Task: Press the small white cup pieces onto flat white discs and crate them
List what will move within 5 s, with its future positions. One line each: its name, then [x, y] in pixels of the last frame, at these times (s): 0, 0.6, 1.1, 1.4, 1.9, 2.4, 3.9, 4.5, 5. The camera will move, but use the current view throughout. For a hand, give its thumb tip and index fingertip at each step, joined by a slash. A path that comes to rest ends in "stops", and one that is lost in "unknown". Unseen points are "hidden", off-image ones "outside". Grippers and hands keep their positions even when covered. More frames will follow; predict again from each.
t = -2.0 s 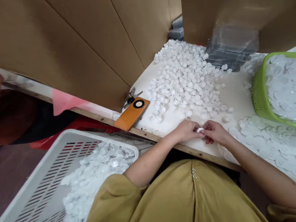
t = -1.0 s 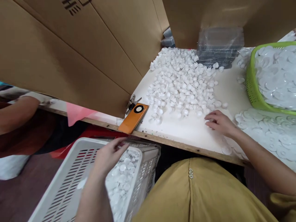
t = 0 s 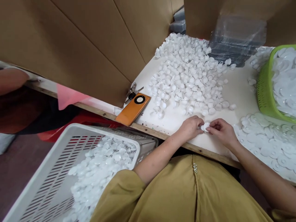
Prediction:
flat white disc: [207, 126] [204, 128] [203, 126] [147, 134] hidden hidden hidden hidden hidden
flat white disc: hidden hidden hidden hidden [207, 130] [210, 130] [204, 127] [190, 123] hidden
left hand: [202, 132]/[203, 127] [205, 132]/[202, 128] [206, 132]/[204, 126] [150, 138]/[150, 133] [177, 133]/[177, 123] [210, 133]/[211, 130] [207, 132]/[203, 127] [189, 128]/[183, 129] [132, 132]/[129, 130]
right hand: [207, 127]/[209, 126] [201, 127]/[206, 125] [201, 128]/[205, 125] [230, 122]/[235, 120] [207, 129]/[207, 127] [216, 127]/[213, 125] [202, 128]/[208, 125] [220, 122]/[222, 121] [242, 120]/[240, 121]

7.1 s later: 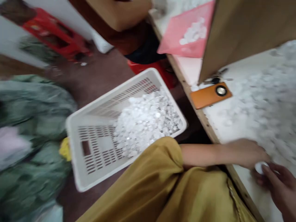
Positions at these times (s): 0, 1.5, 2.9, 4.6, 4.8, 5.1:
flat white disc: hidden outside [288, 190] hidden hidden hidden
left hand: [261, 166]/[263, 168] [177, 111]/[173, 108] [259, 169]/[261, 164] unknown

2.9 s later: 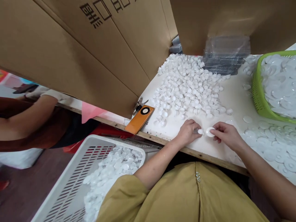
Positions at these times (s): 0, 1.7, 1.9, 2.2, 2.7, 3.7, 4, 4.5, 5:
flat white disc: hidden [229, 128] [227, 128] [228, 126] [207, 134] [194, 131] [174, 137] hidden hidden
flat white disc: hidden hidden hidden hidden hidden hidden hidden [224, 121] [219, 127]
right hand: [209, 130]/[213, 132] [230, 131]/[232, 128] [226, 131]/[230, 125] [226, 127]/[228, 125] [207, 134]/[211, 133] [192, 133]/[196, 130] [214, 124]/[216, 125] [223, 122]/[226, 119] [219, 127]/[221, 126]

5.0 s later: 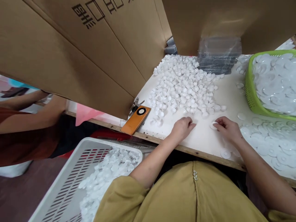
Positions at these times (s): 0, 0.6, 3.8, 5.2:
flat white disc: [214, 125] [196, 130] hidden hidden
left hand: [193, 125]/[191, 126] [198, 136]/[195, 131] [198, 141]/[196, 136] [197, 135]/[195, 131]
right hand: [214, 125]/[216, 124] [194, 129]/[199, 129] unknown

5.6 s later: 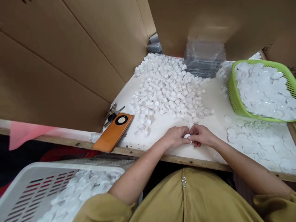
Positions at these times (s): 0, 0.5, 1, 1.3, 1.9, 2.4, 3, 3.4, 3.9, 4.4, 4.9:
flat white disc: hidden hidden hidden hidden [219, 124] [194, 141] [194, 143] [193, 141] [194, 144] hidden hidden
small white cup piece: hidden hidden hidden [197, 136] [192, 138] [190, 140] [188, 143] hidden hidden hidden hidden
left hand: [189, 143]/[188, 137] [87, 194]/[87, 190] [152, 140]/[152, 133] [186, 147]/[186, 133] [191, 142]/[192, 135] [197, 143]/[192, 139] [197, 150]/[194, 140] [197, 147]/[192, 139] [195, 148]/[191, 144] [84, 197]/[81, 189] [183, 151]/[184, 144]
right hand: [187, 138]/[191, 134] [212, 116]/[210, 112] [207, 131]/[205, 129] [230, 121]/[230, 119] [217, 126]/[219, 123] [193, 140]/[196, 137] [193, 143]/[196, 140] [194, 143]/[196, 139] [205, 132]/[204, 131] [228, 124]/[228, 126] [202, 137]/[204, 136]

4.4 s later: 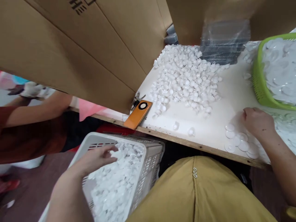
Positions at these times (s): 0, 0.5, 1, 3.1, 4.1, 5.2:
flat white disc: hidden [213, 125] [196, 126] hidden hidden hidden
flat white disc: hidden hidden hidden [235, 120] [199, 126] [183, 128]
left hand: [117, 157]/[116, 152] [192, 136]/[194, 129] [200, 129]/[197, 126] [110, 163]/[107, 163] [202, 129]/[198, 127] [186, 131]/[182, 130]
right hand: [244, 114]/[245, 116] [211, 123]/[214, 124] [193, 125]/[200, 124] [231, 118]/[236, 117] [197, 125]/[203, 126] [215, 125]/[218, 125]

